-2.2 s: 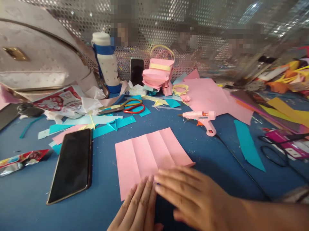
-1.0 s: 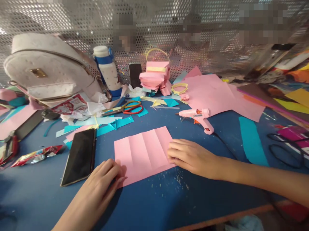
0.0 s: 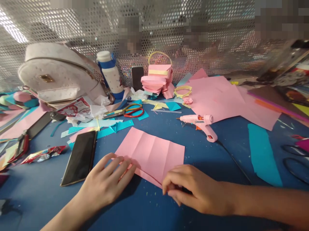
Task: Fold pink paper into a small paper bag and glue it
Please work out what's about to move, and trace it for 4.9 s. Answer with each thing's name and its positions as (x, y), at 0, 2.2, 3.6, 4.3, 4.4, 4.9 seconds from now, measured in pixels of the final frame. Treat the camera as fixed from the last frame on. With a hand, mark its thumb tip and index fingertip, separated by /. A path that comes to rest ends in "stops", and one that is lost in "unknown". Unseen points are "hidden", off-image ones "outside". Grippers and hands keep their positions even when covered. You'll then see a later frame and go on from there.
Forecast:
creased pink paper sheet: (151, 157) (154, 162) (154, 173) (156, 175) (156, 175) (155, 179)
right hand: (170, 190)/(167, 196) (138, 166)/(138, 168) (131, 161)/(137, 166) (132, 161)/(137, 167) (132, 161)/(136, 166) (129, 166)/(129, 161)

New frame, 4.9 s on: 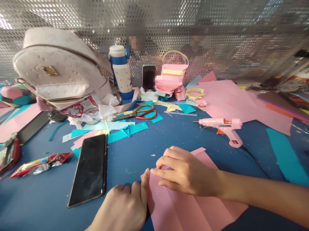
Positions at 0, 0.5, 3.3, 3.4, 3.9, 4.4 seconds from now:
creased pink paper sheet: (191, 196) (189, 196) (193, 198) (195, 201) (199, 219) (197, 220)
left hand: (131, 193)/(146, 173) (131, 192)/(147, 173) (147, 204)/(152, 187) (146, 193)/(154, 182) (151, 176)/(149, 179) (175, 178)/(175, 186)
right hand: (158, 180)/(155, 173) (162, 172)/(153, 167) (205, 174)/(197, 147) (207, 163)/(195, 152) (187, 175)/(190, 169) (181, 184)/(183, 180)

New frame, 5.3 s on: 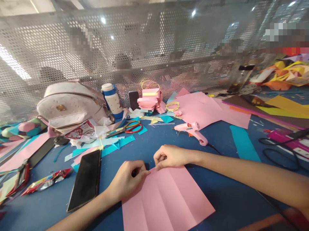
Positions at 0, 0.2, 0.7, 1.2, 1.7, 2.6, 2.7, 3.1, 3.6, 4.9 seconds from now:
creased pink paper sheet: (164, 199) (165, 199) (166, 193) (164, 185) (164, 180) (139, 167) (142, 167) (155, 176) (160, 207) (175, 141)
left hand: (148, 170)/(139, 178) (148, 169)/(140, 178) (148, 170)/(144, 179) (147, 168)/(138, 176) (139, 154)/(130, 165) (117, 139)/(116, 145) (123, 145)/(123, 147) (127, 158)/(123, 171) (142, 157)/(142, 176) (143, 176)/(153, 185)
right hand: (155, 171)/(162, 169) (155, 172)/(161, 169) (157, 170)/(162, 169) (157, 166)/(162, 166) (163, 147)/(169, 149) (161, 143)/(168, 145) (161, 144)/(169, 146) (161, 134)/(168, 134) (136, 152)/(142, 152) (164, 94)/(169, 98)

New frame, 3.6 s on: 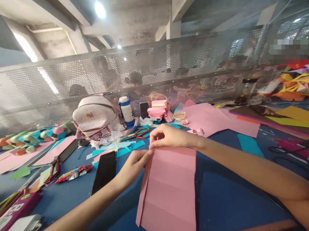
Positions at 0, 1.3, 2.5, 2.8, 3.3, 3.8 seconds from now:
creased pink paper sheet: (169, 189) (180, 140) (154, 183) (155, 183) (155, 178) (168, 153)
left hand: (155, 150)/(154, 167) (156, 165)/(163, 177) (151, 152)/(153, 163) (151, 154)/(155, 166) (150, 153)/(154, 167) (148, 154)/(154, 167)
right hand: (150, 147)/(154, 148) (170, 104)/(174, 107) (144, 150)/(145, 152) (154, 127)/(156, 128) (148, 142)/(150, 142) (162, 121)/(164, 122)

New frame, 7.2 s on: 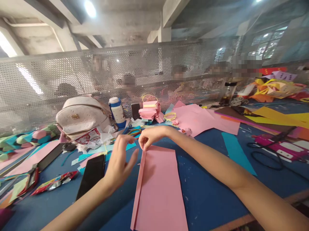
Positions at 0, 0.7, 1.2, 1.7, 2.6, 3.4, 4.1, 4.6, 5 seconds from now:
creased pink paper sheet: (159, 189) (155, 152) (158, 145) (166, 162) (148, 192) (161, 187) (156, 178) (155, 181) (156, 181)
right hand: (145, 151)/(144, 151) (144, 122)/(146, 123) (152, 112)/(154, 114) (144, 127)/(144, 127) (150, 154)/(149, 155) (158, 162)/(159, 164) (157, 166)/(156, 169) (155, 169)/(155, 170) (157, 174)/(157, 173)

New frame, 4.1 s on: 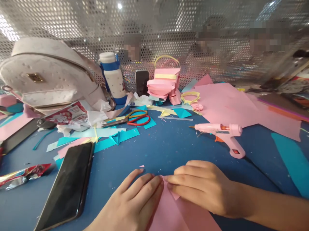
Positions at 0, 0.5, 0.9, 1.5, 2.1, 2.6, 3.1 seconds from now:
left hand: (156, 199)/(167, 183) (154, 201)/(165, 184) (161, 204)/(174, 198) (163, 228)/(174, 196) (165, 224)/(176, 194) (163, 216)/(176, 195) (163, 218)/(176, 195)
right hand: (178, 191)/(173, 191) (173, 192)/(171, 191) (176, 203)/(174, 194) (177, 196)/(172, 191) (177, 190)/(166, 184) (175, 185)/(163, 183) (174, 181)/(167, 184)

